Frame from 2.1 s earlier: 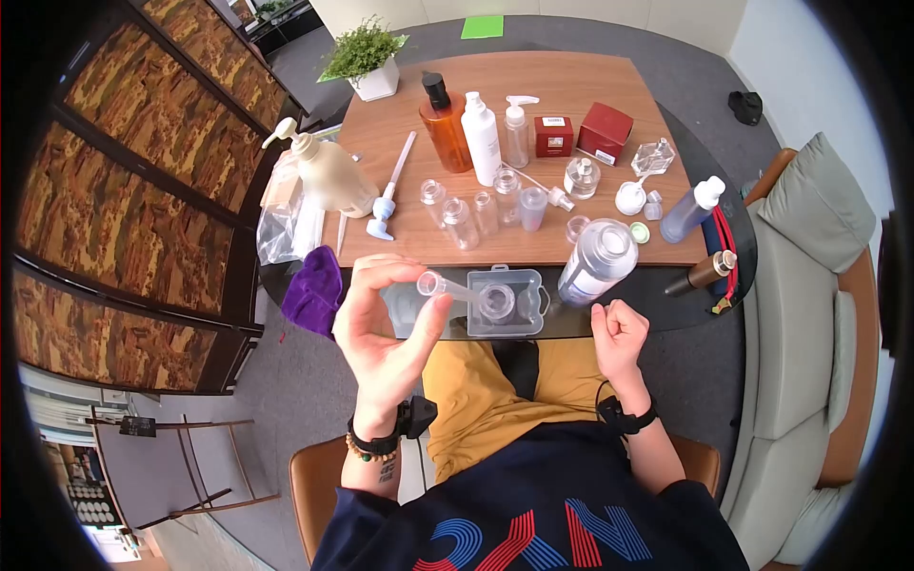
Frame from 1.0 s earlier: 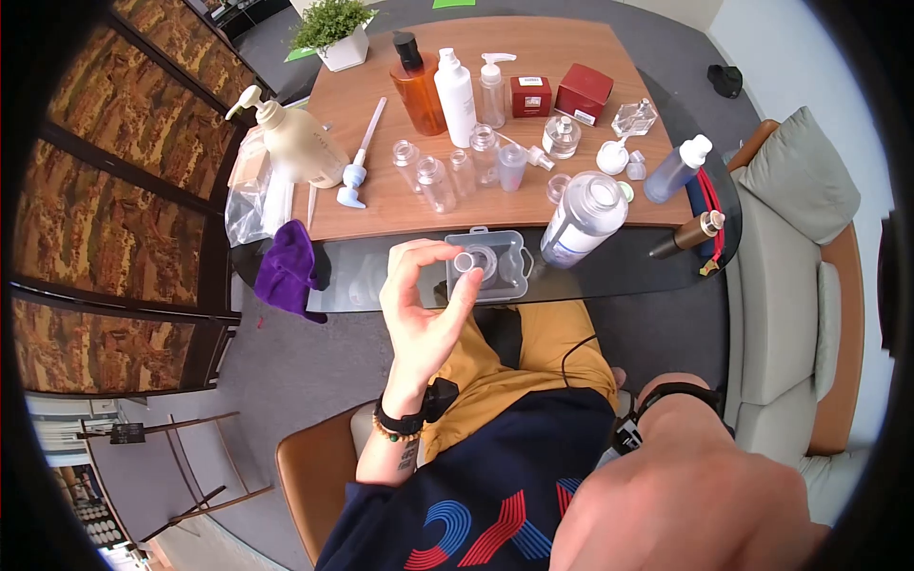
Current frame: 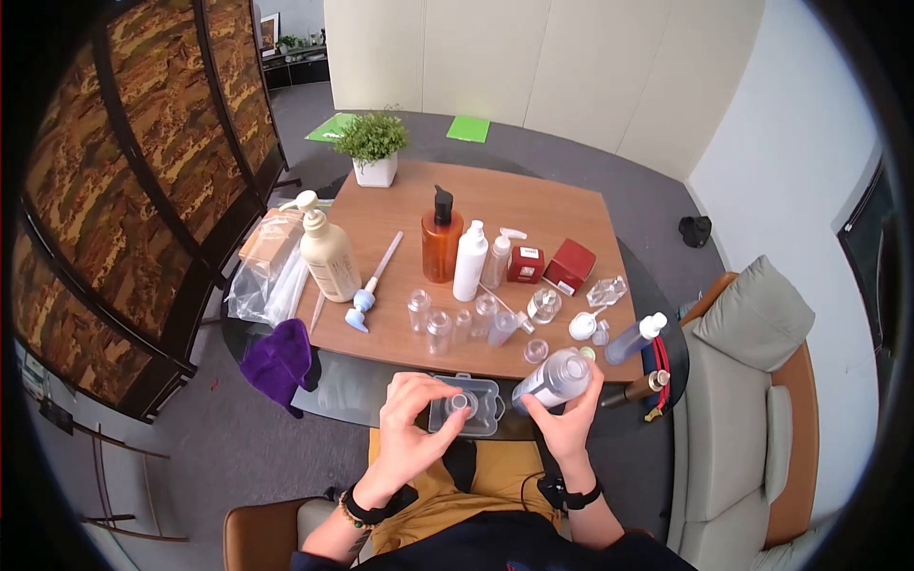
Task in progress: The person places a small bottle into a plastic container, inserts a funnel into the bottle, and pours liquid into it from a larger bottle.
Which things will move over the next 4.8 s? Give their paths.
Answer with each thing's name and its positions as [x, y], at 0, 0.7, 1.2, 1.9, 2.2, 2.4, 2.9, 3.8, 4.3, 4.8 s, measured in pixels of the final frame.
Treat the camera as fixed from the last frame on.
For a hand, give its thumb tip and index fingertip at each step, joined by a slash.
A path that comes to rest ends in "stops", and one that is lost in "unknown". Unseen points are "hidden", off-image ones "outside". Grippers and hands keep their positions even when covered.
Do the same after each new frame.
large clear Dove bottle: [551, 381] [552, 382] [562, 405] [566, 410] [556, 393] [544, 398] [528, 401] [533, 402] stops
left hand: [461, 409]/[453, 393] [456, 413]/[448, 397] [464, 412]/[457, 397] [458, 408]/[447, 389] [460, 409]/[456, 387] [466, 409]/[463, 388] [478, 412]/[474, 384] stops
right hand: [521, 400]/[577, 355] [524, 401]/[567, 363] [530, 420]/[572, 388] [534, 430]/[576, 392] [524, 417]/[561, 374] [523, 425]/[549, 370] [527, 428]/[530, 365] [545, 423]/[535, 367] unknown

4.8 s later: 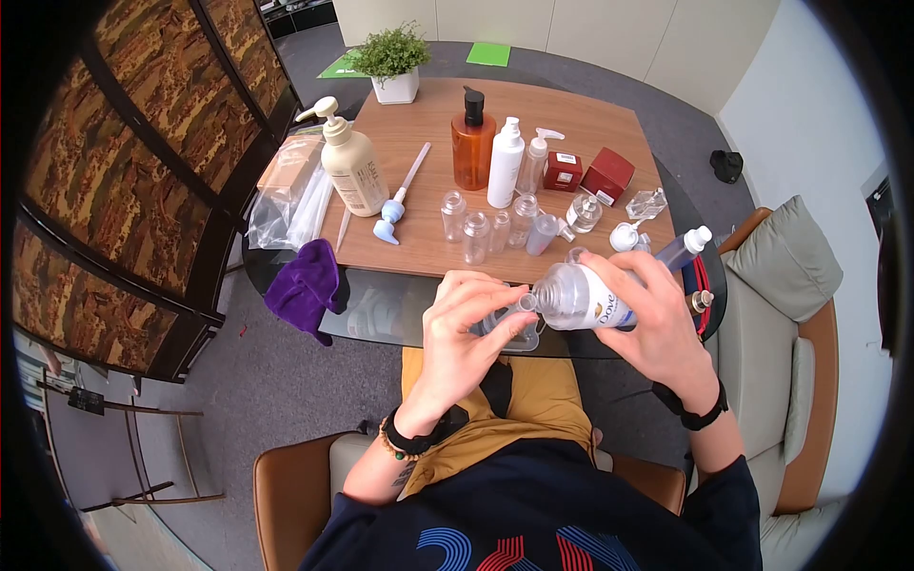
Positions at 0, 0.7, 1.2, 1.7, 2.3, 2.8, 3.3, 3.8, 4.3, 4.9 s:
clear tube-shaped funnel: [521, 305] [520, 305] [519, 305] [520, 305] [521, 305] [519, 305] [518, 306] [508, 302] [502, 287] [502, 287]
large clear Dove bottle: [588, 297] [589, 295] [590, 292] [590, 291] [592, 291] [589, 290] [573, 298] [612, 292] [614, 290] [614, 300]
right hand: [604, 324]/[588, 261] [606, 320]/[586, 257] [607, 316]/[585, 254] [610, 314]/[585, 253] [611, 314]/[587, 252] [610, 312]/[583, 250] [576, 326]/[576, 261] [581, 309]/[625, 265] [576, 321]/[628, 272] [592, 317]/[628, 300]

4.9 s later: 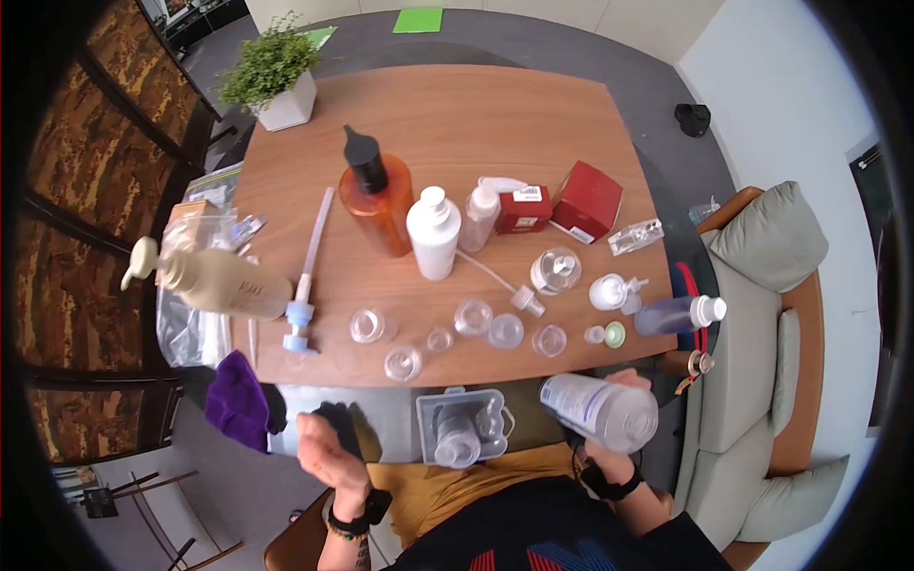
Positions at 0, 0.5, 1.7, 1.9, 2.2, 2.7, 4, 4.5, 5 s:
left hand: [304, 434]/[331, 453] [297, 428]/[319, 449] [319, 410]/[324, 449] [320, 408]/[325, 443] [326, 416]/[331, 424] [321, 446]/[337, 414] [327, 436]/[342, 419] [327, 432]/[343, 422] [308, 426]/[335, 443]
right hand: [569, 410]/[614, 388] [598, 409]/[609, 412] [577, 405]/[604, 409] [571, 418]/[601, 408] [580, 404]/[604, 409] [594, 393]/[606, 411] [585, 398]/[604, 410] [584, 395]/[601, 409] [574, 404]/[599, 409]

